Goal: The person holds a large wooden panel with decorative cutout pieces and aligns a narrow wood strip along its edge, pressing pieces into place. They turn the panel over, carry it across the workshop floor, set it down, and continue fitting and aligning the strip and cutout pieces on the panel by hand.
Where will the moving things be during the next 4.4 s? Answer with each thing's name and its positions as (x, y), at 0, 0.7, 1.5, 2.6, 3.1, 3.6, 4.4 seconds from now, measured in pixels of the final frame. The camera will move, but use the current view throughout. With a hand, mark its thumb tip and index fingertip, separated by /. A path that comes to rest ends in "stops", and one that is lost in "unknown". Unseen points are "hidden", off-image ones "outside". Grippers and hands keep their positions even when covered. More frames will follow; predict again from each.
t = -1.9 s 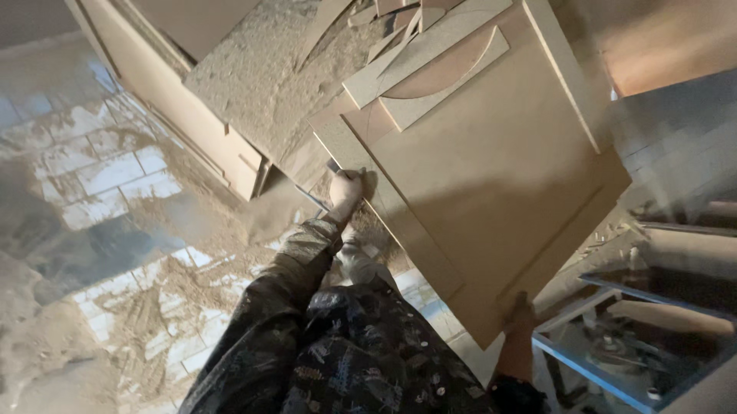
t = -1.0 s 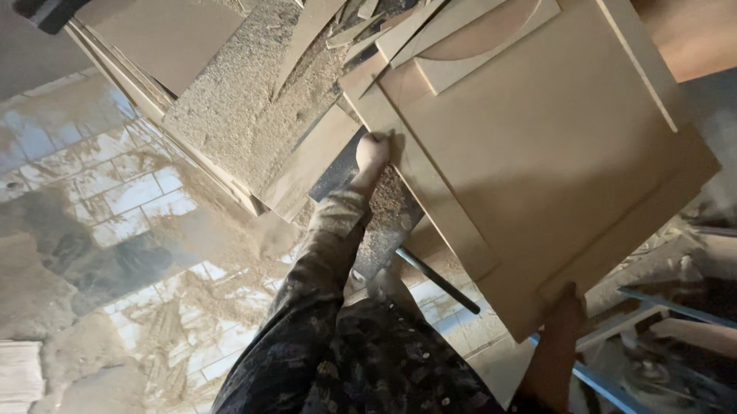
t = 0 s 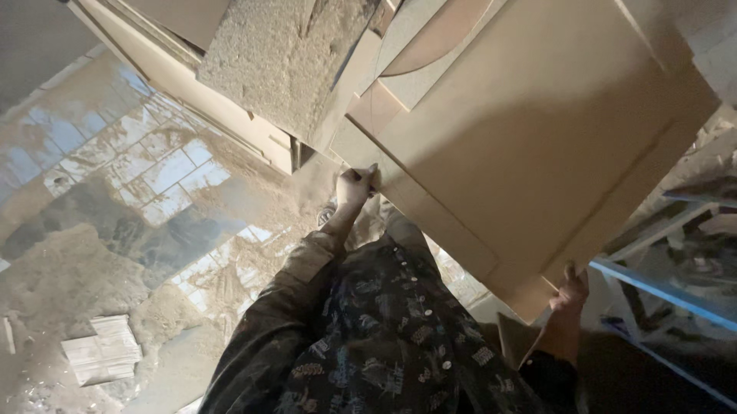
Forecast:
left hand: (377, 163)/(373, 176) (375, 158)/(371, 174) (371, 140)/(365, 155) (380, 140)/(372, 158) (378, 134)/(371, 147) (387, 83)/(384, 97) (404, 65)/(397, 83)
right hand: (573, 252)/(577, 244) (571, 257)/(573, 258) (555, 263)/(555, 260) (530, 273)/(531, 272) (523, 268)/(524, 269) (529, 252)/(519, 232) (527, 238)/(532, 230)

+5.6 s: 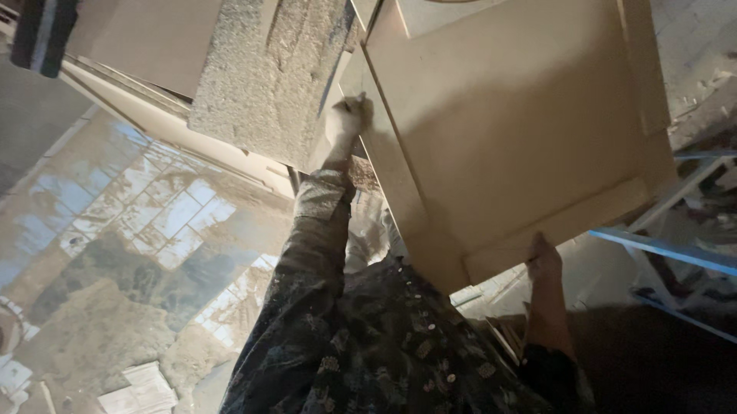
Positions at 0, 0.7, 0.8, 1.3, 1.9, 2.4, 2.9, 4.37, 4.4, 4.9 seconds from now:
left hand: (366, 86)/(361, 98) (361, 87)/(356, 105) (357, 94)/(353, 112) (352, 89)/(352, 111) (358, 93)/(357, 107) (372, 94)/(368, 105) (392, 56)/(376, 67) (356, 132)/(349, 153) (356, 130)/(348, 153) (361, 94)/(350, 120)
right hand: (541, 219)/(535, 217) (532, 235)/(528, 229) (530, 239)/(526, 233) (526, 243)/(520, 237) (519, 241)/(514, 236) (505, 231)/(504, 228) (511, 203)/(516, 193) (542, 249)/(530, 245) (540, 249)/(528, 246) (523, 243)/(518, 235)

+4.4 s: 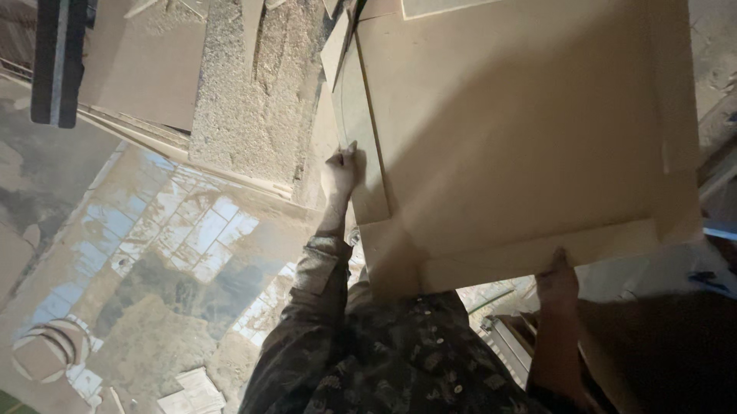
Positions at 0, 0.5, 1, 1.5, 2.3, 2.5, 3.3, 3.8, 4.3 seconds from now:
left hand: (356, 137)/(352, 160) (356, 100)/(350, 127) (364, 67)/(358, 87) (352, 83)/(348, 111) (340, 101)/(342, 117) (341, 88)/(344, 108) (336, 93)/(335, 113) (399, 239)/(405, 208) (383, 205)/(396, 172)
right hand: (567, 242)/(554, 238) (547, 237)/(541, 228) (562, 209)/(555, 203) (532, 242)/(530, 238) (513, 234)/(507, 229) (515, 227)/(512, 219) (493, 253)/(493, 241) (490, 247)/(487, 237) (475, 226)/(473, 215)

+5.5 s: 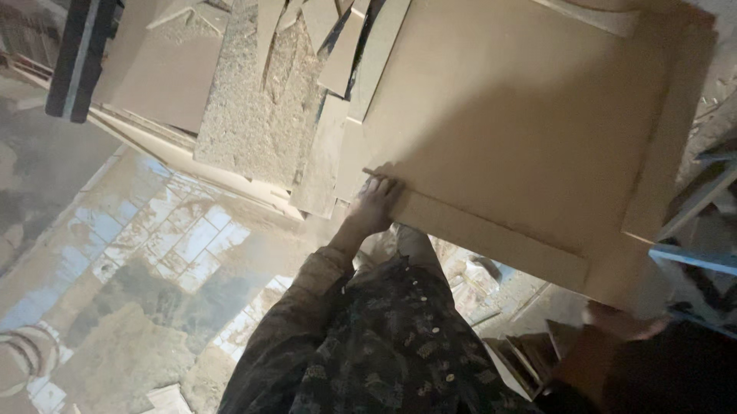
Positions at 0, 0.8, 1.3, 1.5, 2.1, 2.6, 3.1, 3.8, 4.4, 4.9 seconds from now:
left hand: (393, 214)/(402, 181) (388, 238)/(396, 205) (385, 230)/(395, 198) (383, 240)/(392, 207) (370, 207)/(383, 187) (385, 228)/(388, 231) (374, 203)/(379, 216) (371, 173)/(376, 185) (397, 72)/(390, 93) (376, 183)/(376, 201)
right hand: (668, 306)/(635, 273) (612, 234)/(616, 247) (605, 240)/(605, 252) (608, 244)/(606, 256) (591, 249)/(589, 268) (586, 259)/(575, 280) (563, 262)/(548, 287) (567, 258)/(555, 277) (579, 199)/(563, 215) (564, 263)/(565, 270)

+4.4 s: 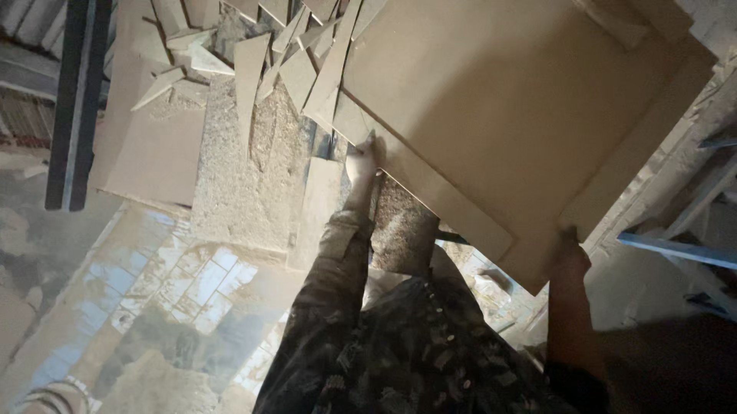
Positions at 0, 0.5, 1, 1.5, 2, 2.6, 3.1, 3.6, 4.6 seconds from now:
thin pale rectangular wooden board: (317, 215) (317, 215) (317, 215) (317, 215) (317, 215) (314, 197) (321, 197) stops
left hand: (377, 122)/(374, 139) (371, 228)/(373, 244) (368, 233)/(367, 251) (357, 220)/(357, 231) (330, 268)/(311, 243) (323, 243)/(319, 214) (383, 236)/(384, 251) (372, 214)/(370, 225) (367, 119)/(371, 131)
right hand: (576, 222)/(563, 236) (569, 287)/(572, 291) (567, 297)/(574, 309) (552, 300)/(548, 304) (537, 305)/(543, 302) (540, 300)/(540, 307) (531, 303)/(547, 300) (517, 297)/(522, 291) (569, 197)/(558, 200)

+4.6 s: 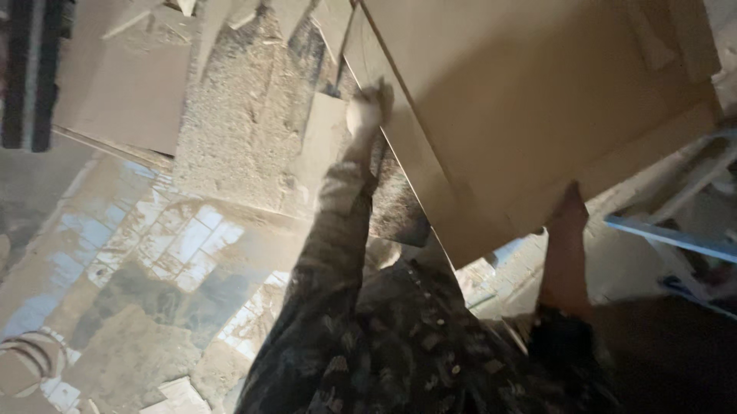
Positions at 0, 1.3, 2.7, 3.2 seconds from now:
left hand: (376, 70)/(377, 86) (356, 160)/(352, 168) (368, 121)/(372, 128) (360, 167)/(359, 175)
right hand: (580, 174)/(566, 177) (543, 252)/(532, 250) (535, 209)/(520, 197) (555, 253)/(535, 241)

